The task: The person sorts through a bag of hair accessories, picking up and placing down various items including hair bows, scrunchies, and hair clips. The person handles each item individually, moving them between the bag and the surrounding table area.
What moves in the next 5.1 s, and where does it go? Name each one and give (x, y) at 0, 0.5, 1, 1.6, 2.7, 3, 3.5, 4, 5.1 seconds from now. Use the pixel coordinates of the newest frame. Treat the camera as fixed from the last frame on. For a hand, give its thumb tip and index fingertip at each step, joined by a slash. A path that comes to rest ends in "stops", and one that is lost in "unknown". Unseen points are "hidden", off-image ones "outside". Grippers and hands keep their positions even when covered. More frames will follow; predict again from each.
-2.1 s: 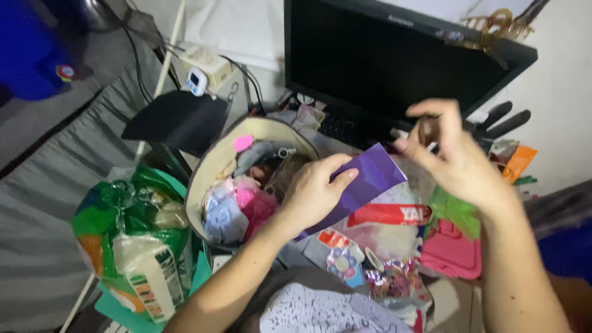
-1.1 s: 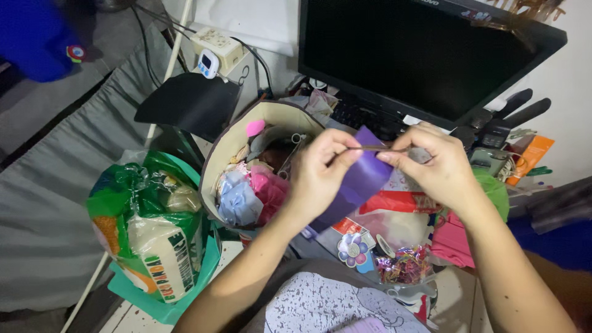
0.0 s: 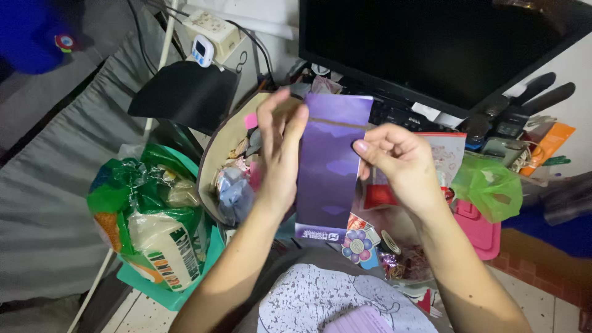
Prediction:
purple rectangular card: (330, 168) (315, 176) (308, 159) (323, 184) (341, 186) (331, 182) (338, 190) (347, 183) hidden
brown hair tie: (337, 124) (314, 133) (311, 128) (339, 162) (357, 177) (347, 179) (335, 182) (361, 151) hidden
brown hair tie: hidden hidden hidden hidden (348, 139) (341, 160) (355, 169) (342, 174) hidden
left hand: (300, 114)/(291, 102) (289, 118)/(301, 108) (287, 132)/(294, 131) (323, 144)/(322, 136) (350, 163)/(327, 156) (327, 151)/(302, 159) (332, 163)/(310, 176) (327, 186)/(313, 179) (209, 156)/(213, 155)
right hand: (361, 146)/(359, 145) (335, 148)/(334, 145) (357, 144)/(352, 146) (377, 148)/(372, 142) (377, 151)/(380, 140) (399, 193)/(403, 188) (352, 186)/(349, 183) (368, 169)/(358, 159) (221, 155)/(221, 152)

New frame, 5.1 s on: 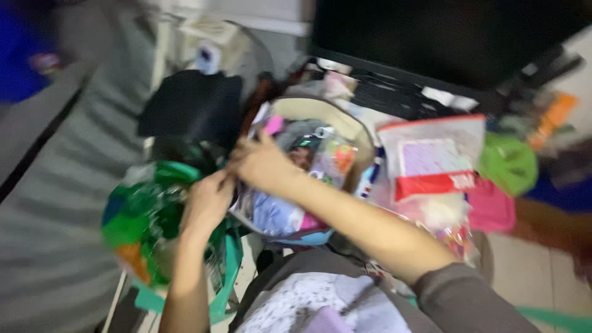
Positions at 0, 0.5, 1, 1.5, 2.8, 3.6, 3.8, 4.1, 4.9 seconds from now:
flower-shaped card: (401, 245) (401, 245) (401, 245) (403, 236) (430, 209) (397, 188) (397, 187) (394, 191) (380, 198)
yellow snap hair clip: hidden hidden (423, 228) (467, 216) (429, 206) (420, 171) (407, 172) (403, 171) (438, 194)
left hand: (231, 175)/(231, 172) (260, 176)/(246, 144) (379, 213)/(381, 201) (401, 239)/(395, 224) (444, 217)/(434, 208) (392, 195)/(384, 169) (392, 193)/(383, 166) (387, 196)/(381, 171) (366, 196)/(373, 193)
right hand: (243, 172)/(241, 169) (355, 183)/(341, 160) (427, 234)/(427, 220) (477, 219)/(477, 215) (445, 214)/(441, 202) (433, 173)/(425, 157) (417, 173)/(418, 149) (418, 169)/(424, 138) (461, 198)/(465, 185)

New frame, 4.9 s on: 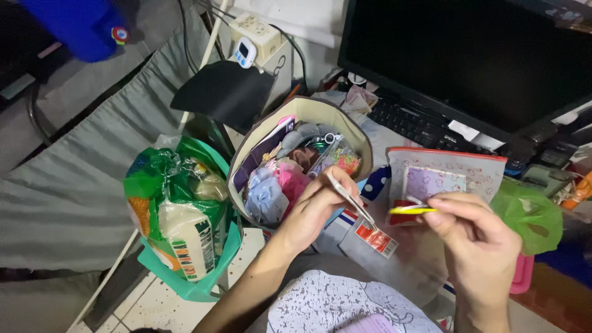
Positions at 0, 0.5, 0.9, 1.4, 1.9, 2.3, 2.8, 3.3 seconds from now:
flower-shaped card: (352, 199) (369, 198) (366, 209) (361, 216) (327, 196) (271, 163) hidden hidden
yellow snap hair clip: (411, 210) (379, 216) (395, 200) (366, 200) (333, 180) (280, 156) hidden hidden
left hand: (340, 193)/(346, 192) (357, 203)/(363, 192) (350, 208)/(350, 178) (365, 202)/(357, 186) (330, 182)/(323, 171) (275, 153)/(273, 152) (268, 145)/(263, 148) (288, 165)/(288, 140)
right hand: (431, 218)/(437, 206) (400, 229)/(406, 220) (411, 210)/(416, 196) (384, 206)/(383, 199) (346, 186)/(346, 189) (310, 154)/(305, 150) (447, 230)/(444, 225) (402, 242)/(412, 231)

